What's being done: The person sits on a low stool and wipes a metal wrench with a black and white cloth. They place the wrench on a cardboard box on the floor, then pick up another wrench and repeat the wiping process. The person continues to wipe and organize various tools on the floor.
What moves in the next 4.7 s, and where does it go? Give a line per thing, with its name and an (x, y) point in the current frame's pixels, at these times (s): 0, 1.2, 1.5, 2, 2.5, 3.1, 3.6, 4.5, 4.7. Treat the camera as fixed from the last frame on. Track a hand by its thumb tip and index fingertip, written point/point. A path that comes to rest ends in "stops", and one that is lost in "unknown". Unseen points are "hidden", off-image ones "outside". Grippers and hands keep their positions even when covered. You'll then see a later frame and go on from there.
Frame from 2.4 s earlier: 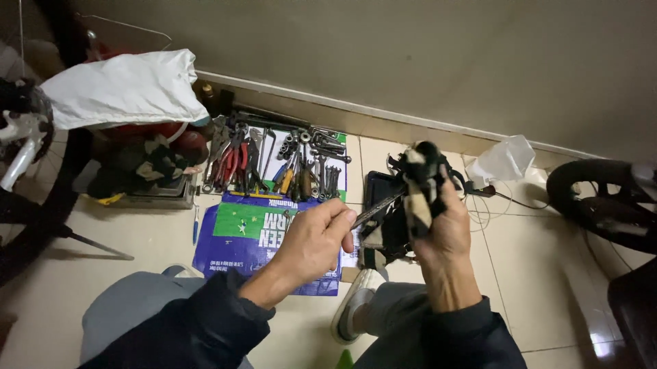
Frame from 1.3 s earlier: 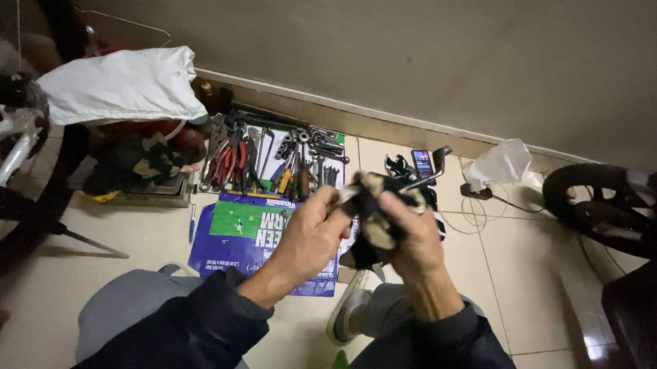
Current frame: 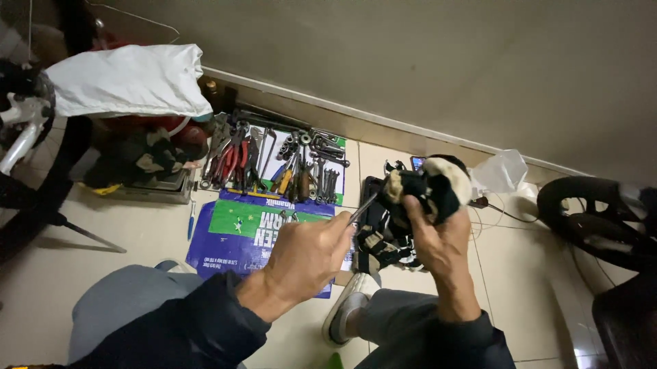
long metal ring wrench: (363, 208) (359, 219) (356, 207) (371, 223) (369, 223) (374, 220) (364, 220) (367, 226) (349, 219)
black and white wiping cloth: (427, 191) (416, 197) (394, 207) (396, 203) (394, 209) (399, 210) (392, 212) (412, 198) (401, 203)
left hand: (346, 230)/(349, 217) (343, 236)/(342, 246) (359, 224)/(355, 234) (368, 238)/(369, 253) (366, 233)/(368, 248) (367, 226)/(373, 238) (357, 218)/(362, 229) (356, 242)/(345, 258) (339, 229)/(340, 240)
right hand: (409, 200)/(419, 176) (404, 183)/(405, 191) (413, 177)/(402, 182) (414, 182)/(398, 176) (406, 183)/(407, 182) (409, 184)/(409, 181) (396, 188)/(397, 185) (409, 179)/(406, 179) (385, 198)/(392, 196)

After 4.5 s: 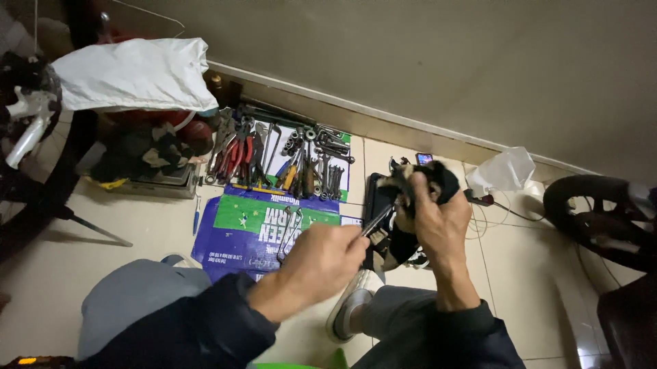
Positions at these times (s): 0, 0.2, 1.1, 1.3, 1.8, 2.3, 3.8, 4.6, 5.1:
long metal ring wrench: (373, 224) (355, 217) (366, 226) (358, 205) (356, 212) (363, 186) (381, 215) (390, 214) (398, 203)
black and white wiping cloth: (419, 197) (407, 203) (388, 212) (382, 211) (384, 213) (461, 189) (436, 194) (425, 209) (384, 227)
left hand: (362, 241)/(350, 257) (345, 227)/(345, 238) (362, 233)/(358, 241) (363, 196)/(350, 192) (358, 214)/(347, 214) (341, 201)/(354, 212) (366, 222)/(372, 243) (376, 236)/(377, 233) (357, 236)/(360, 236)
right hand: (416, 178)/(413, 178) (391, 197)/(399, 195) (394, 195)/(393, 190) (369, 215)/(373, 192) (386, 237)/(380, 213) (446, 190)/(450, 176) (454, 173)/(441, 169) (449, 175)/(443, 179) (386, 210)/(385, 199)

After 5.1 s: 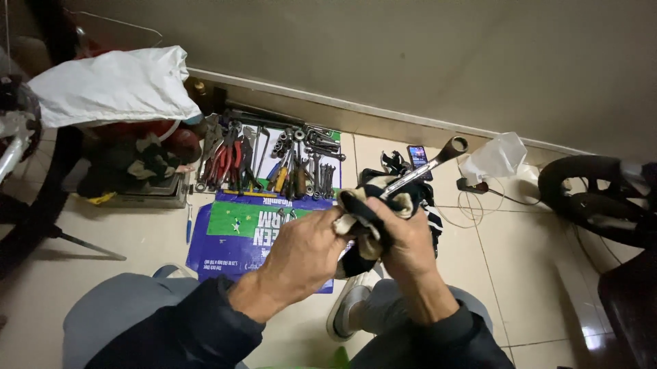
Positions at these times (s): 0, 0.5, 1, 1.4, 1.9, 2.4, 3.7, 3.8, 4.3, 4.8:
long metal ring wrench: (384, 197) (380, 206) (390, 204) (383, 192) (382, 228) (348, 204) (321, 218) (333, 223) (317, 208) (349, 239)
black and white wiping cloth: (372, 221) (397, 205) (400, 212) (372, 220) (415, 207) (442, 191) (377, 212) (398, 195) (376, 214) (417, 188)
left hand: (345, 232)/(348, 232) (357, 244)/(353, 236) (365, 243)/(371, 225) (341, 237)/(346, 180) (369, 272)/(370, 264) (342, 230)/(342, 239) (308, 228)/(300, 245) (330, 229)/(323, 251) (310, 217)/(300, 225) (354, 251)/(349, 269)
right hand: (372, 204)/(371, 193) (413, 184)/(408, 174) (410, 182)/(404, 188) (364, 211)/(362, 207) (427, 191)/(418, 184) (431, 192)/(436, 179) (368, 210)/(366, 194) (376, 194)/(378, 182) (364, 214)/(366, 198) (397, 184)/(404, 170)

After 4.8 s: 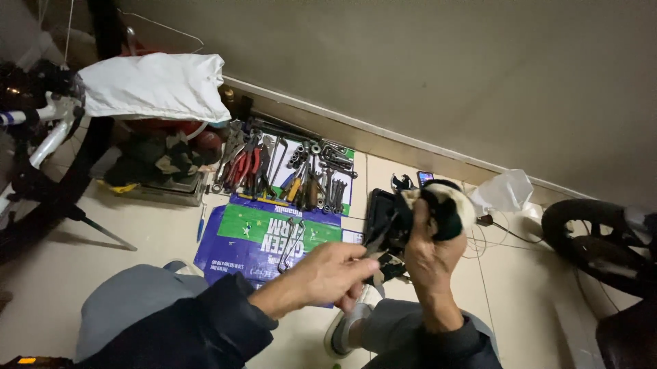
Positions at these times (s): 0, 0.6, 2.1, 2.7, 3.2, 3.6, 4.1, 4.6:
black and white wiping cloth: (435, 211) (439, 214) (408, 222) (409, 224) (446, 213) (442, 223) (405, 225) (420, 240)
left hand: (369, 266)/(363, 283) (366, 253)/(364, 269) (361, 270)/(362, 271) (354, 257)/(353, 272) (368, 247)/(377, 259) (371, 259)/(382, 268) (366, 268)/(371, 277) (354, 256)/(358, 262)
right hand: (417, 206)/(425, 193) (416, 202)/(426, 198) (398, 211)/(400, 206) (400, 215)/(401, 204) (447, 203)/(442, 198) (432, 208)/(432, 202) (389, 213)/(395, 207) (407, 219)/(407, 216)

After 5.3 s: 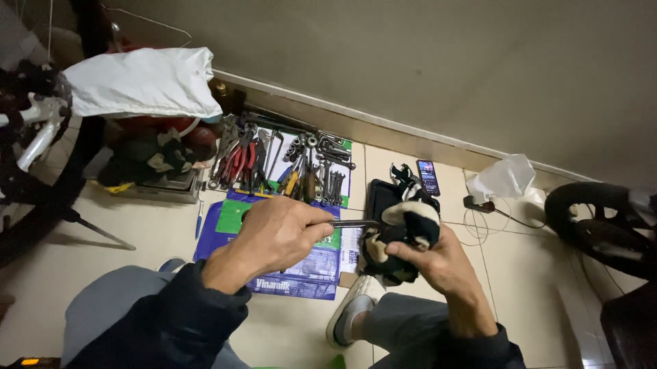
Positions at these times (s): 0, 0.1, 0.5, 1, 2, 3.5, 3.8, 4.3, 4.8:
long metal ring wrench: (331, 223) (329, 224) (329, 226) (327, 223) (321, 244) (353, 261) stops
black and white wiping cloth: (402, 238) (397, 237) (396, 239) (393, 244) (367, 277) (406, 231) (394, 230) stops
left hand: (326, 229)/(332, 226) (325, 229)/(329, 227) (327, 231)/(324, 236) (325, 228)/(321, 235) (321, 243)/(311, 249) (360, 255)/(367, 270) (358, 255)/(344, 277) (356, 257)/(344, 278) (358, 255)/(362, 270)
right hand: (382, 237)/(385, 225) (380, 243)/(381, 226) (373, 251)/(386, 220) (374, 246)/(380, 216) (367, 284)/(365, 263) (414, 220)/(411, 205) (385, 223)/(407, 199) (394, 222)/(400, 205) (404, 220)/(399, 203)

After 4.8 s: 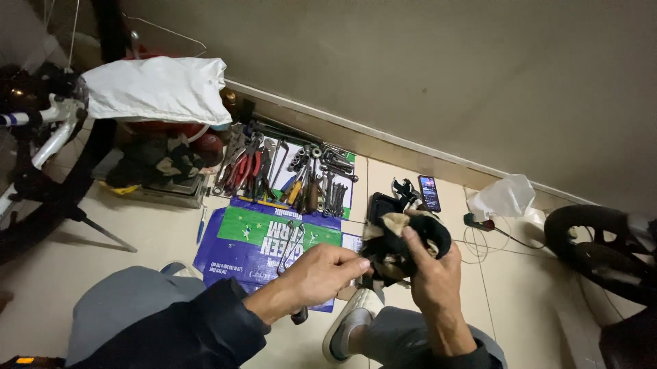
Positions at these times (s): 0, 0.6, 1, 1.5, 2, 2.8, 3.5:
long metal ring wrench: (354, 272) (355, 266) (356, 268) (360, 265) (360, 264) (357, 282) (342, 282)
black and white wiping cloth: (403, 244) (398, 240) (401, 248) (405, 259) (428, 245) (408, 253) (399, 256)
left hand: (362, 266)/(366, 282) (360, 261)/(352, 283) (363, 265)/(354, 287) (365, 266)/(365, 285) (361, 264)/(370, 278) (367, 283)/(365, 300) (344, 287)/(346, 281)
right hand: (408, 234)/(404, 216) (409, 231)/(403, 217) (413, 236)/(399, 218) (421, 244)/(413, 223) (428, 236)/(428, 216) (415, 236)/(411, 223) (401, 235)/(405, 229)

